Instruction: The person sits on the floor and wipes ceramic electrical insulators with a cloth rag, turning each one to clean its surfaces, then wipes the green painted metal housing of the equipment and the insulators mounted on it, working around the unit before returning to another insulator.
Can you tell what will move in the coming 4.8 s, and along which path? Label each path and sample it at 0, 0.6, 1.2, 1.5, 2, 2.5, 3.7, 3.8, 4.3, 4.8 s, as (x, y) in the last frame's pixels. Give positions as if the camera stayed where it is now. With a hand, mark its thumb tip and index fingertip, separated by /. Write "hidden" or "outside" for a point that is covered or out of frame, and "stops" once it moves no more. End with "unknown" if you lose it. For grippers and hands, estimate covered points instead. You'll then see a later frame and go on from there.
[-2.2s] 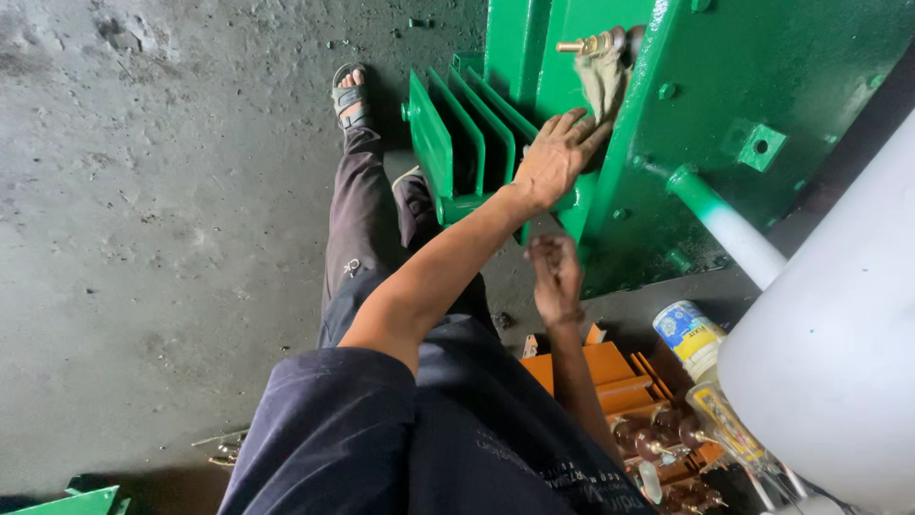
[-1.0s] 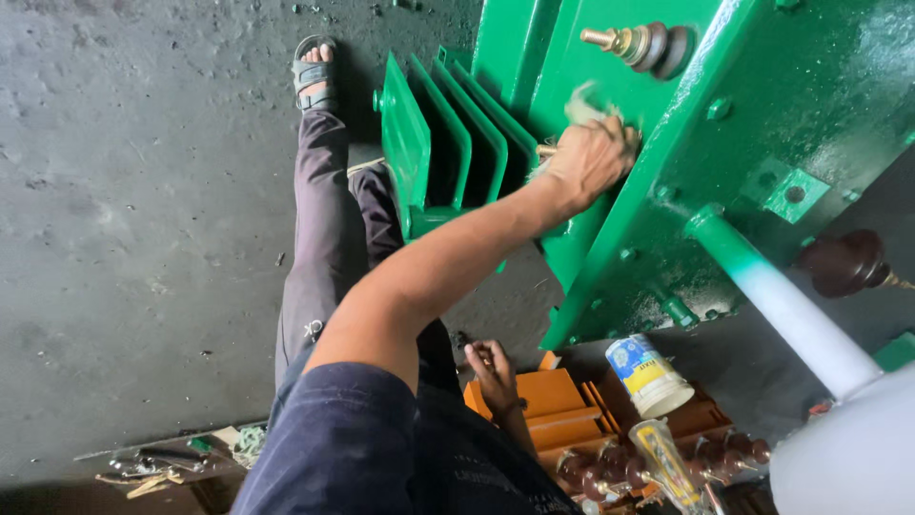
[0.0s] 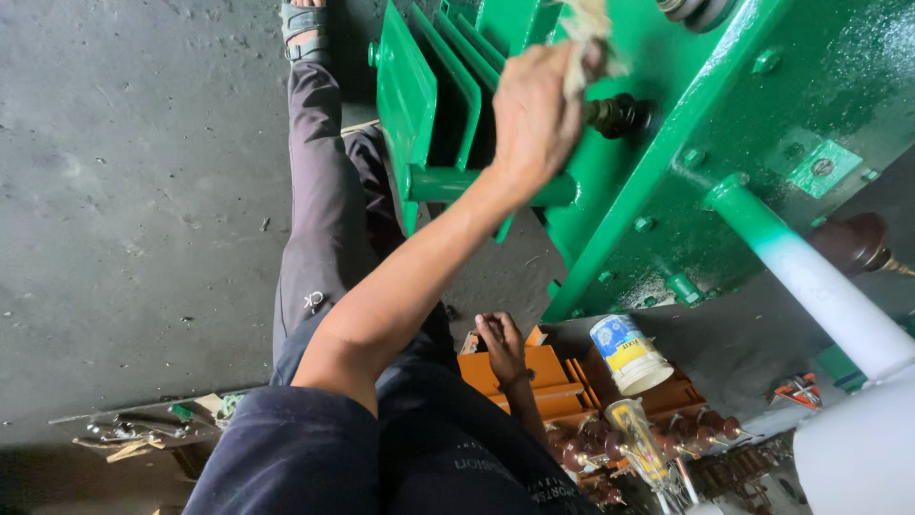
beige and pink cloth rag: (588, 36) (648, 44) (580, 80) (637, 92) (622, 102) (500, 151) outside outside (558, 42) outside
left hand: (576, 84)/(589, 58) (625, 104)/(631, 87) (612, 26)/(604, 69) (593, 139)/(612, 101) (640, 111)/(594, 108) (502, 189)/(489, 177) (656, 26)/(659, 11) (662, 36)/(659, 26) (577, 87)/(541, 83) (726, 10)/outside
right hand: (483, 318)/(483, 320) (479, 311)/(479, 314) (487, 321)/(487, 321) (488, 318)/(487, 318) (485, 318)/(486, 318) (477, 230)/(491, 213) (454, 261)/(457, 274) (453, 252)/(460, 268) (492, 211)/(541, 188) (580, 154)/(580, 139)

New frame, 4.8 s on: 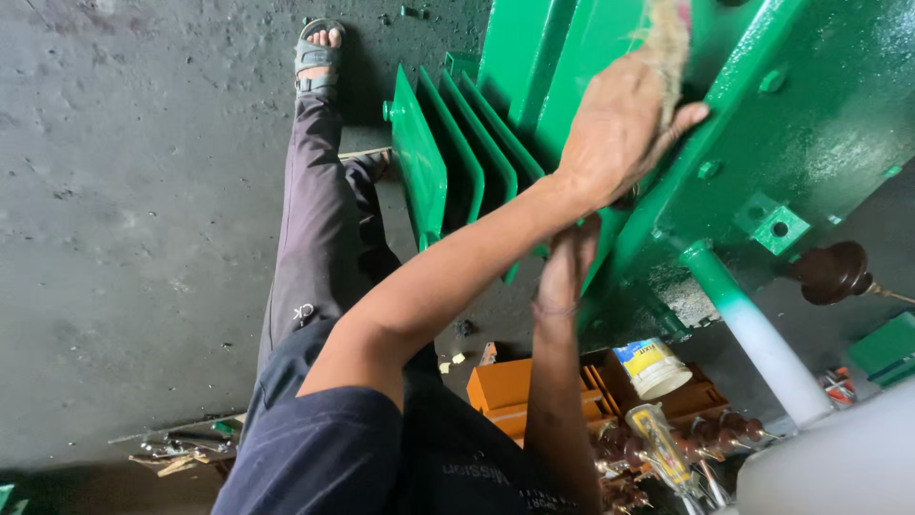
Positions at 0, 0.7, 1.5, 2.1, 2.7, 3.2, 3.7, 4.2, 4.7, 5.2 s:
beige and pink cloth rag: (666, 40) (668, 50) (616, 139) (563, 81) (676, 66) (666, 63) (676, 96) (622, 144) (654, 108) (546, 29)
left hand: (689, 117)/(663, 69) (618, 127)/(653, 81) (639, 119)/(645, 99) (570, 46)/(566, 78) (641, 107)/(672, 58) (654, 79)/(663, 56) (645, 150)/(639, 110) (648, 147)/(659, 141) (636, 122)/(638, 140) (542, 74)/(544, 45)
right hand: (578, 216)/(579, 199) (470, 305)/(469, 302) (449, 292)/(448, 298) (447, 302)/(448, 301) (454, 314)/(452, 313) (443, 310)/(444, 311) (443, 301)/(443, 303) (440, 294)/(438, 299) (421, 292)/(422, 296) (440, 303)/(441, 302)

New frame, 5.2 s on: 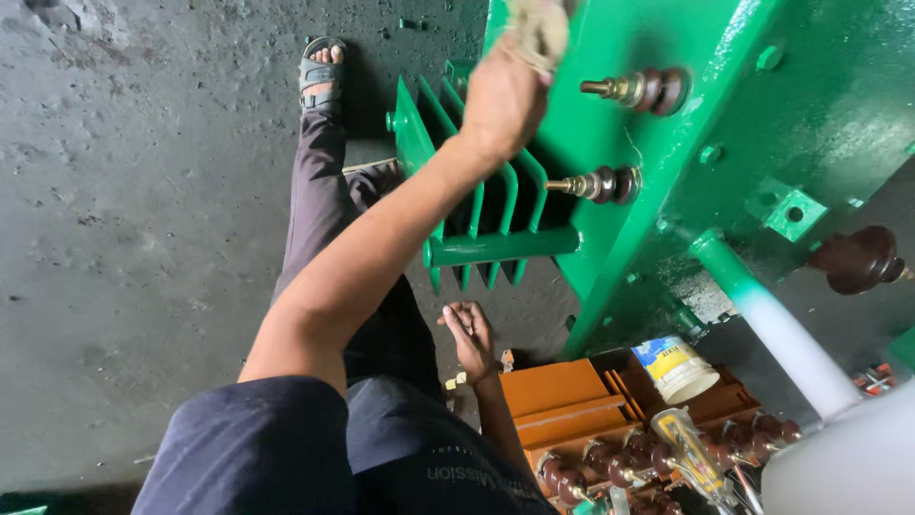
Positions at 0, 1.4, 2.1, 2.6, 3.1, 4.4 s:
beige and pink cloth rag: (538, 31) (554, 113) (645, 44) (640, 24) outside (511, 107)
left hand: (536, 76)/(536, 47) (617, 8)/(574, 18) (657, 23)/(660, 17) (671, 75)/(652, 99) outside/(651, 60) (532, 121)/(512, 109)
right hand: (450, 311)/(450, 310) (555, 164)/(539, 163) (495, 176)/(479, 181) (437, 213)/(449, 223) (434, 210)/(437, 209) (451, 239)/(454, 231)

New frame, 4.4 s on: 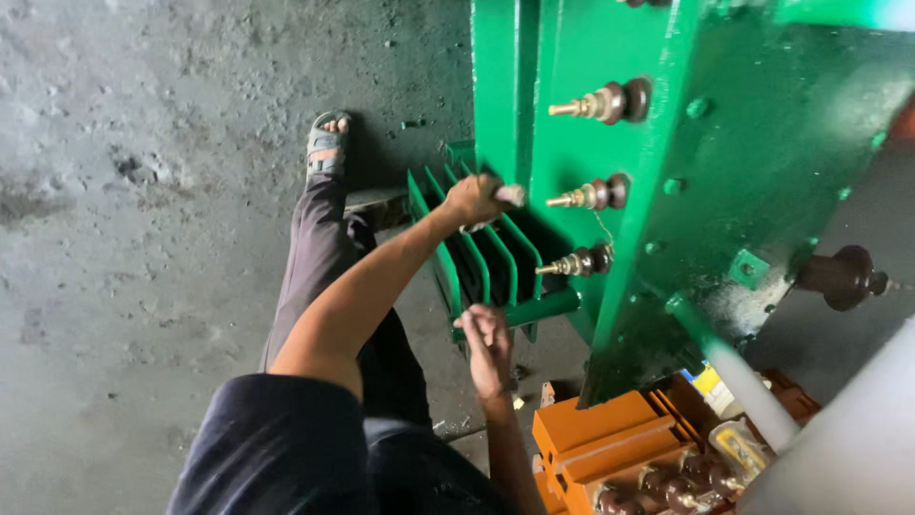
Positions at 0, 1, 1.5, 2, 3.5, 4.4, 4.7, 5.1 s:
beige and pink cloth rag: (503, 196) (591, 96) (596, 121) outside outside (607, 3) (629, 15) (504, 9)
left hand: (522, 206)/(505, 196) (560, 134)/(565, 110) (603, 148)/(601, 135) (564, 38)/outside outside (621, 36)/outside (633, 63)/(622, 58) (522, 42)/(516, 14)
right hand: (469, 316)/(471, 308) (520, 246)/(533, 237) (460, 289)/(464, 286) (462, 281)/(467, 281) (461, 300)/(462, 300) (463, 299)/(461, 298) (445, 315)/(445, 312) (454, 310)/(454, 310)

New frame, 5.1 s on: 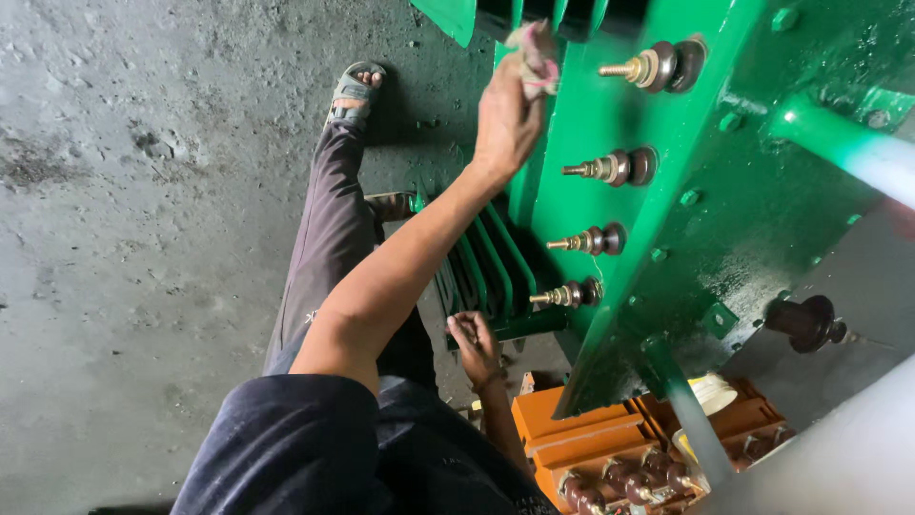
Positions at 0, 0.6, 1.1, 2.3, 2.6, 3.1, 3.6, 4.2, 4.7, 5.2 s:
beige and pink cloth rag: (535, 57) (631, 68) (650, 66) (665, 44) (670, 21) (649, 31) (673, 34) (452, 155) (513, 176) (584, 200)
left hand: (547, 90)/(546, 63) (660, 94)/(658, 79) (678, 92)/(667, 103) (623, 71)/(636, 5) (662, 49)/(661, 32) (649, 82)/(644, 64) (657, 42)/(683, 2) (471, 169)/(441, 134) (624, 136)/(625, 119) (578, 190)/(592, 154)
right hand: (454, 320)/(454, 319) (470, 325)/(466, 314) (459, 315)/(461, 305) (460, 317)/(461, 317) (447, 318)/(444, 315) (434, 302)/(432, 302) (454, 318)/(452, 318) (467, 356)/(468, 354) (462, 354)/(460, 352) (446, 366)/(447, 364)

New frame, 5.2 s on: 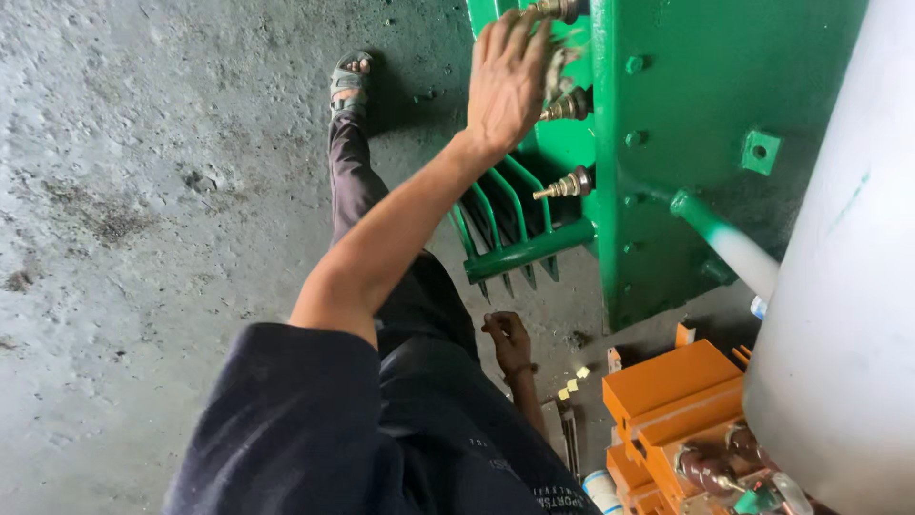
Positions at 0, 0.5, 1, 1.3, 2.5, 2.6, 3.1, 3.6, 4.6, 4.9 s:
beige and pink cloth rag: (559, 69) (581, 82) (600, 93) (438, 134) hidden hidden outside hidden hidden (537, 181)
left hand: (551, 61)/(548, 9) (575, 88)/(581, 80) (573, 95)/(572, 79) (464, 131)/(448, 131) outside outside outside unknown
right hand: (487, 320)/(489, 321) (492, 350)/(493, 350) (505, 337)/(508, 337) (517, 324)/(520, 325) (477, 289)/(477, 286) (474, 286)/(475, 284) (481, 310)/(483, 309) (489, 339)/(490, 341) (478, 356)/(479, 354) (471, 362)/(470, 361)

